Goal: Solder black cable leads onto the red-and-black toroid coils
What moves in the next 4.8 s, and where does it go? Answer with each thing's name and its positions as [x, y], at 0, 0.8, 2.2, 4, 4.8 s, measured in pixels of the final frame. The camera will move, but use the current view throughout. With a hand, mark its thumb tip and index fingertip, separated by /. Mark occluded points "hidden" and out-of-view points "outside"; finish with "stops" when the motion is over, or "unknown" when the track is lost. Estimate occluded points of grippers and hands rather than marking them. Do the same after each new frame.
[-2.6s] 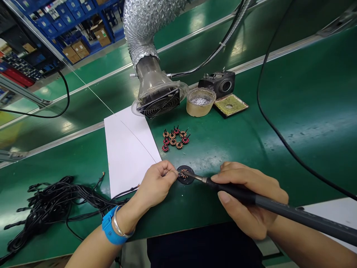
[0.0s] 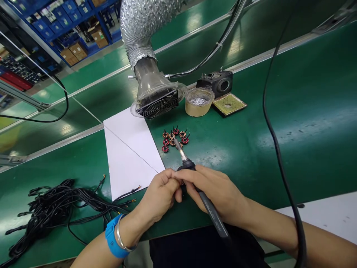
soldering iron: [202, 195] [206, 189] [267, 215] [209, 192] [210, 201]
right hand: [190, 181]/[176, 176] [191, 175]/[180, 171] [233, 205]/[220, 193] [191, 178]/[179, 178] [194, 184]/[181, 181]

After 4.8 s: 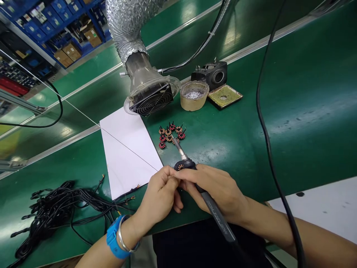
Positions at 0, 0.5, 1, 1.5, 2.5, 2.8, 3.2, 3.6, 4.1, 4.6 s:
soldering iron: [205, 195] [239, 184] [259, 160] [260, 162] [263, 176] [262, 176] [265, 177] [266, 177] [277, 172] [279, 158]
left hand: [181, 172]/[180, 183] [182, 165]/[179, 173] [180, 164]/[179, 170] [181, 163]/[179, 170] [182, 164]/[181, 170] [182, 163]/[181, 171] [182, 163]/[181, 170] [181, 163]/[181, 171] [186, 167]/[182, 175] [183, 175]/[180, 182]
right hand: [189, 179]/[177, 177] [207, 165]/[197, 155] [221, 159]/[216, 156] [221, 162]/[216, 160] [226, 173]/[217, 166] [225, 172]/[215, 166] [229, 172]/[220, 165] [228, 173]/[220, 165] [234, 166]/[228, 155] [236, 151]/[229, 138]

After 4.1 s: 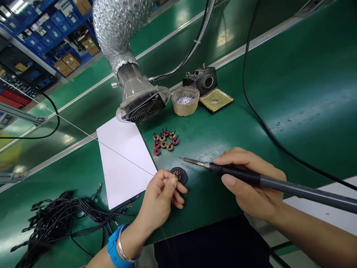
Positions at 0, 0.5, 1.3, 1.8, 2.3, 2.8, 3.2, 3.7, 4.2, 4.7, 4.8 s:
soldering iron: [261, 181] [262, 167] [211, 171] [202, 177] [193, 161] [191, 166] [192, 166] [191, 166] [190, 170] [191, 171] [191, 173]
thin solder wire: [124, 157] [122, 161] [125, 158] [126, 158] [61, 118] [123, 140] [125, 141] [125, 143] [124, 143] [126, 147] [127, 149]
copper-and-black toroid coil: [177, 176] [175, 176] [177, 177] [181, 174] [170, 166] [173, 170] [175, 173] [176, 172] [174, 171] [176, 175] [177, 175]
black cable lead: hidden hidden [170, 185] [171, 186] [144, 183] [151, 183] [155, 182] stops
left hand: [179, 175]/[176, 183] [177, 183]/[174, 189] [180, 187]/[172, 171] [179, 186]/[175, 172] [158, 178]/[159, 180] [159, 182]/[164, 178] [160, 181]/[164, 180] stops
right hand: [222, 174]/[215, 164] [224, 160]/[215, 148] [192, 165]/[186, 161] [185, 177]/[180, 174] [169, 176]/[161, 160] [169, 174]/[162, 168] [175, 179]/[160, 167] [171, 175]/[162, 164] [171, 176]/[160, 165] [177, 183]/[158, 170] [177, 183]/[160, 173]

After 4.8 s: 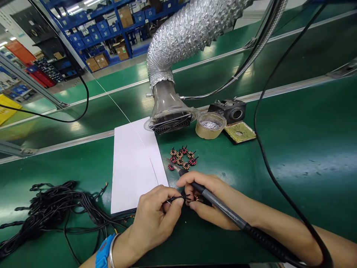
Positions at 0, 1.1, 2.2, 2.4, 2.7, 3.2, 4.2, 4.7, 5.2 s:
soldering iron: [213, 199] [214, 196] [224, 202] [225, 200] hidden hidden [133, 152] [177, 160] [247, 174]
thin solder wire: [148, 155] [147, 155] [152, 160] [122, 118] [95, 159] [60, 145] [81, 140] [70, 145] [89, 147]
copper-and-black toroid coil: [197, 197] [193, 195] [201, 194] [206, 195] hidden hidden hidden [141, 133] [141, 133]
black cable lead: [173, 199] [176, 202] [180, 199] [185, 197] [164, 204] [134, 171] [109, 154] [108, 149] [108, 149]
left hand: [178, 200]/[181, 200] [178, 202]/[182, 199] [180, 203]/[183, 201] [184, 208]/[184, 200] [96, 227]/[105, 220] [43, 201]/[48, 188] [64, 183]/[72, 180] [65, 197]/[69, 194] [68, 242]/[74, 244]
right hand: [194, 205]/[179, 189] [195, 205]/[178, 179] [195, 198]/[188, 192] [199, 202]/[193, 193] unknown

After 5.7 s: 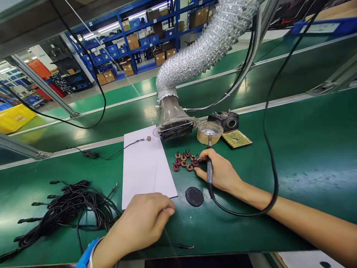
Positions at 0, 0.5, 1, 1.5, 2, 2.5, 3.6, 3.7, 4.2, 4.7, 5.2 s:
soldering iron: [210, 165] [212, 204] [222, 197] [221, 202] [221, 198] [224, 204] [213, 203] [211, 205] [229, 190] [219, 192] [210, 182]
thin solder wire: [137, 151] [162, 155] [156, 154] [158, 158] [157, 153] [153, 155] [157, 160] [153, 165] [153, 160] [140, 123] [160, 168]
black cable lead: [170, 246] [170, 246] [170, 246] [170, 246] [170, 246] [170, 246] [189, 242] [185, 244] [186, 205] [187, 190] [181, 184]
left hand: [169, 208]/[174, 216] [191, 204]/[188, 190] [189, 197]/[190, 202] [197, 198]/[197, 207] [194, 186]/[190, 197] [190, 191]/[189, 200] [191, 233]/[187, 224] [185, 252]/[181, 234] [184, 204]/[182, 209] [187, 185]/[191, 196] [186, 183]/[185, 190]
right hand: [198, 167]/[200, 159] [202, 198]/[198, 197] [208, 193]/[205, 187] [207, 195]/[202, 190] [205, 187]/[200, 185] [210, 196]/[199, 193] [204, 192]/[193, 192] [205, 189]/[193, 193] [216, 185]/[208, 177] [202, 187]/[200, 185] [190, 183]/[189, 169]

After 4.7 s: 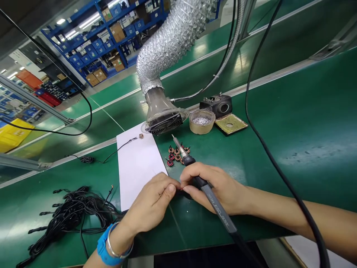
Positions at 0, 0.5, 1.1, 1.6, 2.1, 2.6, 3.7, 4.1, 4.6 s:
soldering iron: [206, 190] [198, 179] [196, 185] [201, 186] [196, 195] [195, 196] [235, 194] [251, 187] [249, 186]
thin solder wire: [120, 127] [148, 169] [146, 171] [148, 159] [148, 161] [147, 176] [135, 159] stops
black cable lead: [178, 188] [168, 183] [165, 183] [171, 189] [165, 194] [169, 198] [131, 205] [134, 205] [135, 204]
left hand: [175, 185]/[182, 194] [175, 183]/[176, 188] [169, 184]/[172, 184] [177, 187]/[173, 197] [182, 198]/[185, 198] [181, 202]/[184, 202] [179, 191]/[179, 193] stops
right hand: [190, 186]/[185, 185] [179, 181]/[175, 168] [175, 185]/[179, 176] [180, 187]/[177, 176] [183, 191]/[173, 189] [183, 193]/[174, 191] [209, 185]/[196, 164] [218, 182]/[211, 183] [213, 184]/[209, 183]

